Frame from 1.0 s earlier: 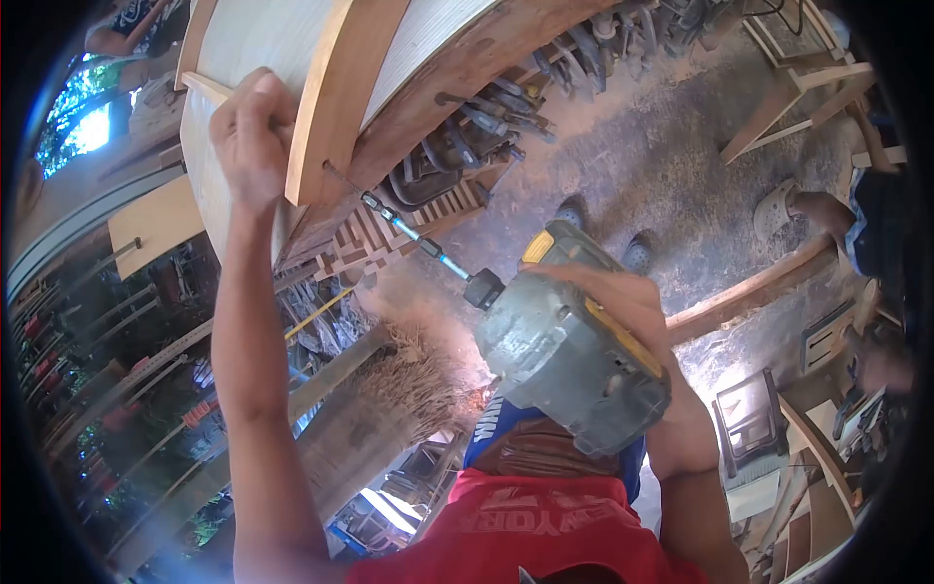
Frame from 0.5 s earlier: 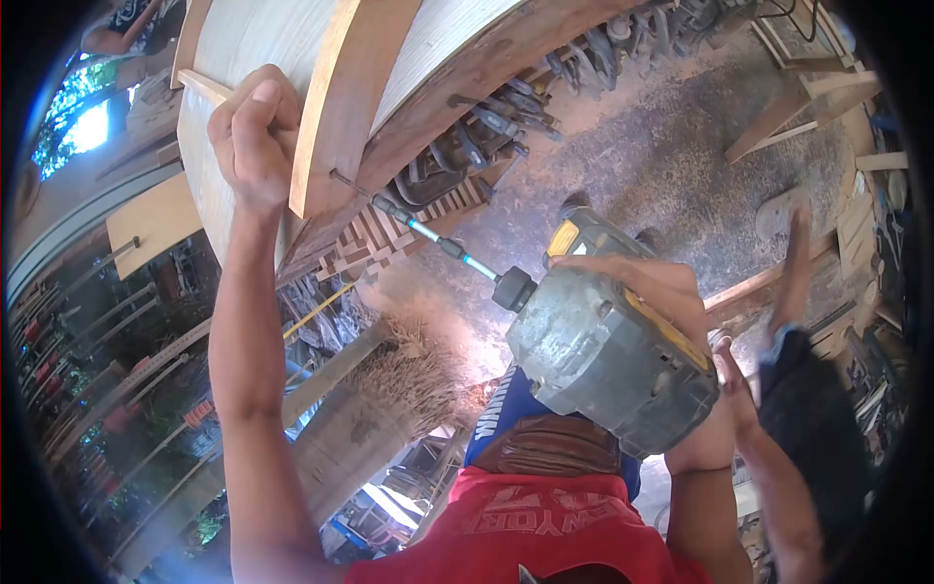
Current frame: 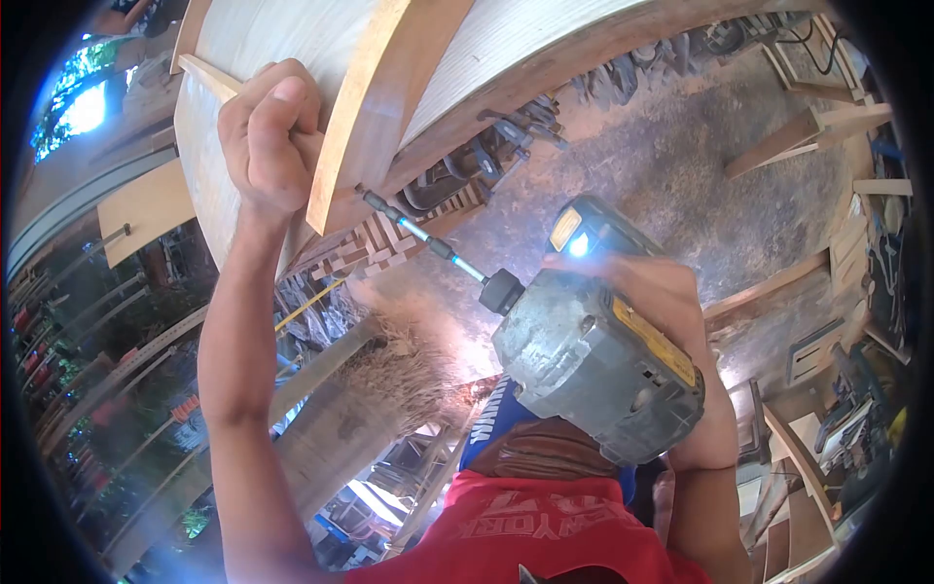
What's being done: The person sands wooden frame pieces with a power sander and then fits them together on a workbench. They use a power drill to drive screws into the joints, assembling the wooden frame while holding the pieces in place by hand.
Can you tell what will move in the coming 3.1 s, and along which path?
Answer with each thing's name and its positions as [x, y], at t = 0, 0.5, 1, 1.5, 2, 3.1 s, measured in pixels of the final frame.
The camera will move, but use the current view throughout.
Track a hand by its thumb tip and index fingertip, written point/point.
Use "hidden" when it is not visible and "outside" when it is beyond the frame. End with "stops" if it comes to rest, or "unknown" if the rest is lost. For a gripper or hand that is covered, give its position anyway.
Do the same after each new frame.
grey and yellow impact driver with long bit: [595, 347] [585, 327] [569, 320] [689, 496] hidden hidden
curved wooden frame: [375, 91] [380, 75] [385, 52] outside hidden hidden
left hand: [290, 83]/[292, 128] [293, 85]/[292, 124] [287, 87]/[284, 124] [276, 62]/[285, 84] unknown
right hand: [587, 337]/[567, 261] [562, 323]/[537, 235] [558, 308]/[526, 226] [642, 510]/[698, 458] unknown

